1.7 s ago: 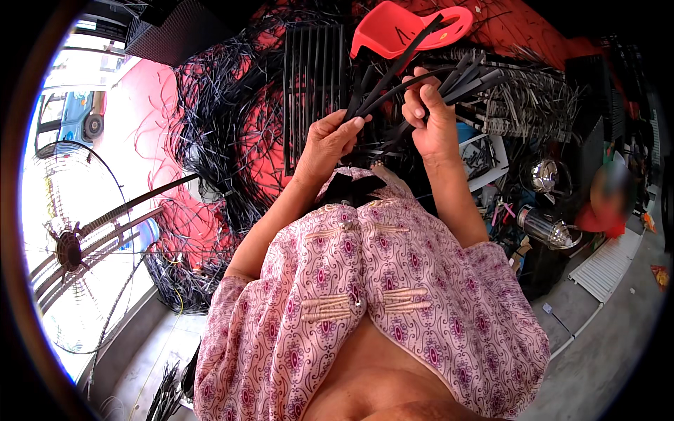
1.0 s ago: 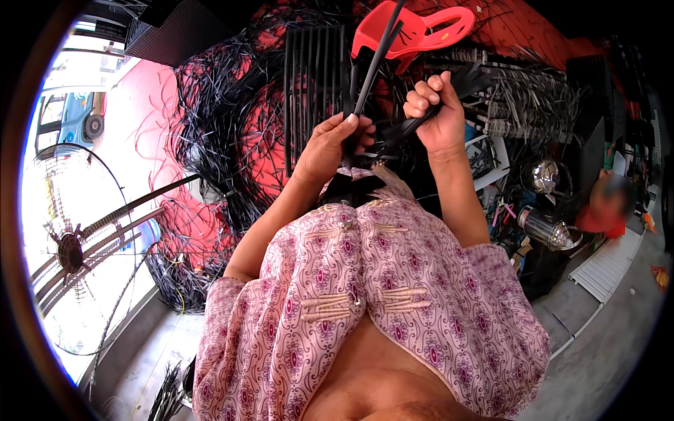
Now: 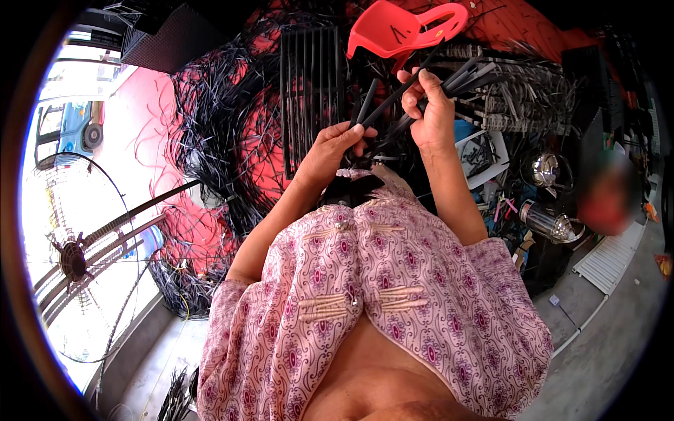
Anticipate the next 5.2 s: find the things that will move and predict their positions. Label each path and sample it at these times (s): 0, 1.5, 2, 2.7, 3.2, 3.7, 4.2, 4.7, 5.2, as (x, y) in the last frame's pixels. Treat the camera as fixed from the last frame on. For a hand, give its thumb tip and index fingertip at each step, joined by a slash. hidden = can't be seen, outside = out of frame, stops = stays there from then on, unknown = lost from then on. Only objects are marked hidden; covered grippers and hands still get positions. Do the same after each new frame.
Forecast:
bundle of black plastic strips: (421, 105) (420, 100) (410, 108) (392, 116) (416, 113) (461, 109) (447, 123) (450, 115) (447, 113)
left hand: (360, 127)/(373, 133) (360, 126)/(366, 131) (353, 113)/(362, 114) (361, 115)/(363, 111) (370, 154)/(369, 156) (360, 156)/(362, 139) (416, 85)/(422, 82) (418, 114)/(413, 112) (426, 122)/(417, 105)
right hand: (425, 71)/(414, 72) (430, 61)/(428, 57) (434, 70)/(424, 69) (404, 84)/(395, 95) (438, 78)/(429, 84) (465, 82)/(454, 88) (444, 101)/(430, 102) (441, 92)/(432, 92) (437, 97)/(430, 95)

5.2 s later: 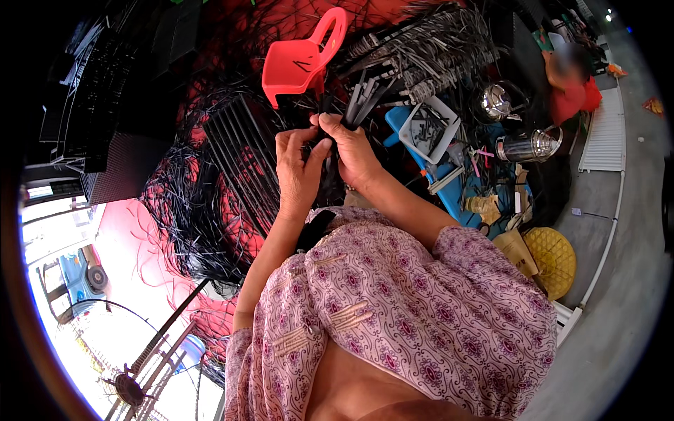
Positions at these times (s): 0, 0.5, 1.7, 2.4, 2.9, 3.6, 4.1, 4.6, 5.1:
bundle of black plastic strips: (343, 124) (354, 128) (379, 125) (334, 135) (332, 124) (334, 97) (325, 93) (341, 98) (330, 91)
left hand: (329, 144)/(316, 133) (341, 139)/(336, 133) (360, 105)/(368, 111) (324, 137)/(325, 138) (321, 137)/(322, 118) (331, 124)/(322, 127) (318, 133)/(322, 128) (325, 137)/(330, 153) (316, 138)/(327, 151)
right hand: (324, 118)/(320, 119) (340, 120)/(331, 125) (400, 105)/(384, 108) (317, 124)/(313, 128) (314, 114)/(303, 115) (321, 79)/(313, 95) (314, 77)/(305, 90) (327, 89)/(305, 78) (307, 88)/(296, 95)

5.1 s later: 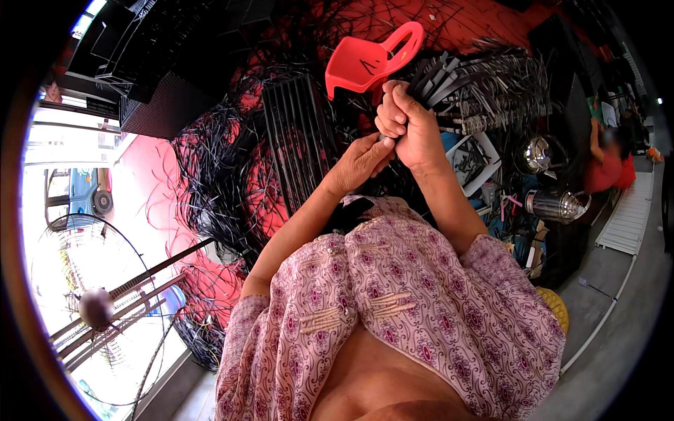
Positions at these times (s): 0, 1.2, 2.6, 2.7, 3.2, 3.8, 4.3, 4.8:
bundle of black plastic strips: (417, 99) (386, 131) (378, 135) (377, 134) (375, 133) (372, 145) (366, 155) (362, 163)
left hand: (389, 137)/(392, 152) (380, 122)/(377, 110) (365, 138)/(367, 119) (363, 141)/(368, 122) (360, 150)/(368, 129) (355, 161)/(363, 142) (349, 163)/(349, 155) (350, 157)/(348, 140)
right hand: (401, 88)/(388, 91) (361, 145)/(364, 136) (345, 155)/(355, 150) (345, 157)/(357, 152) (340, 165)/(346, 141) (338, 181)/(338, 143) (337, 185)/(338, 157) (334, 181)/(335, 179)

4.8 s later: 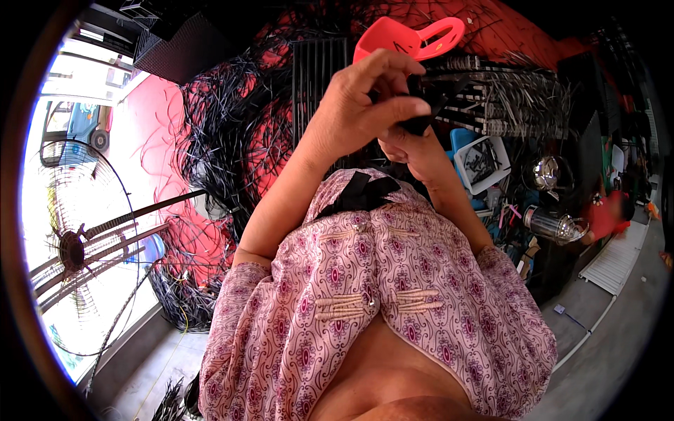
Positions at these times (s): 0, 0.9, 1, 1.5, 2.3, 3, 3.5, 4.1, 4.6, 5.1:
bundle of black plastic strips: (419, 114) (397, 100) (393, 98) (412, 104) (415, 118) (401, 122) (414, 131) (478, 119) (482, 132) (519, 138)
left hand: (412, 103)/(416, 85) (383, 83)/(388, 73) (380, 77)/(384, 67) (397, 80)/(405, 78) (415, 104)/(416, 96) (414, 99)/(417, 94) (429, 106)/(433, 102) (458, 139)/(463, 79) (460, 152)/(464, 137) (509, 144)/(500, 150)
right hand: (382, 127)/(381, 127) (367, 120)/(363, 122) (366, 119)/(361, 123) (379, 120)/(371, 127) (379, 125)/(379, 125) (364, 146)/(365, 149) (375, 148)/(372, 146) (459, 105)/(442, 112) (484, 111)/(495, 111) (519, 120)/(512, 133)

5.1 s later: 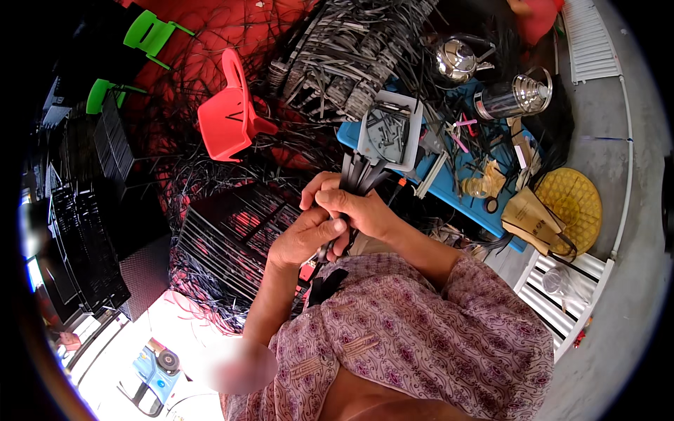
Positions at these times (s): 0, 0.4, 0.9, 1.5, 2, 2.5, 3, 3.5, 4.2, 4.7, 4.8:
bundle of black plastic strips: (350, 195) (323, 186) (329, 190) (341, 188) (340, 194) (334, 192) (330, 187) (314, 189) (183, 262) (166, 270) (162, 270)
left hand: (344, 226)/(346, 231) (327, 200)/(327, 213) (331, 205)/(328, 219) (342, 206)/(339, 219) (342, 211)/(341, 224) (338, 208)/(340, 221) (334, 202)/(334, 216) (318, 204)/(323, 194) (192, 270)/(201, 274) (174, 274)/(181, 276) (171, 275)/(178, 277)
right hand: (321, 196)/(334, 214) (385, 113)/(381, 109) (413, 87)/(415, 88) (480, 154)/(477, 156) (425, 61)/(430, 56) (403, 28)/(410, 26) (415, 22)/(413, 21) (330, 215)/(329, 209) (408, 219)/(408, 218) (463, 215)/(461, 211) (469, 211)/(468, 208)

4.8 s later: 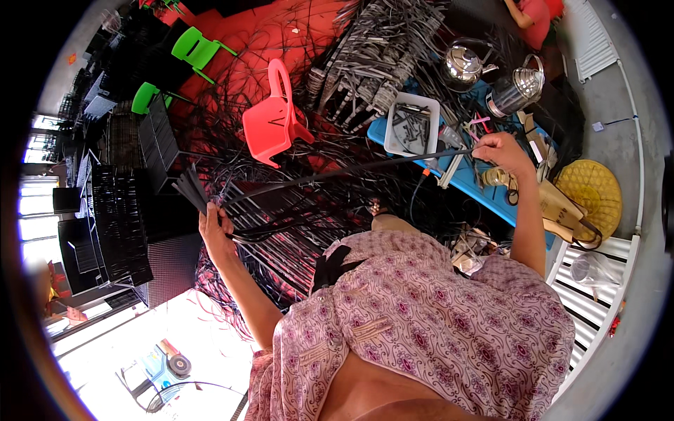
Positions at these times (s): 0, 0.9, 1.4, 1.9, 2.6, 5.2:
bundle of black plastic strips: (202, 198) (199, 253) (264, 208) (262, 206) (334, 149) (220, 294)
left hand: (209, 203)/(215, 208) (206, 248)/(213, 245) (273, 229)/(277, 221) (270, 226)/(271, 220) (323, 166)/(318, 167) (231, 303)/(247, 303)
right hand: (475, 154)/(475, 154) (428, 73)/(431, 58) (269, 196)/(266, 203) (270, 198)/(263, 204) (358, 132)/(347, 126) (60, 96)/(74, 80)

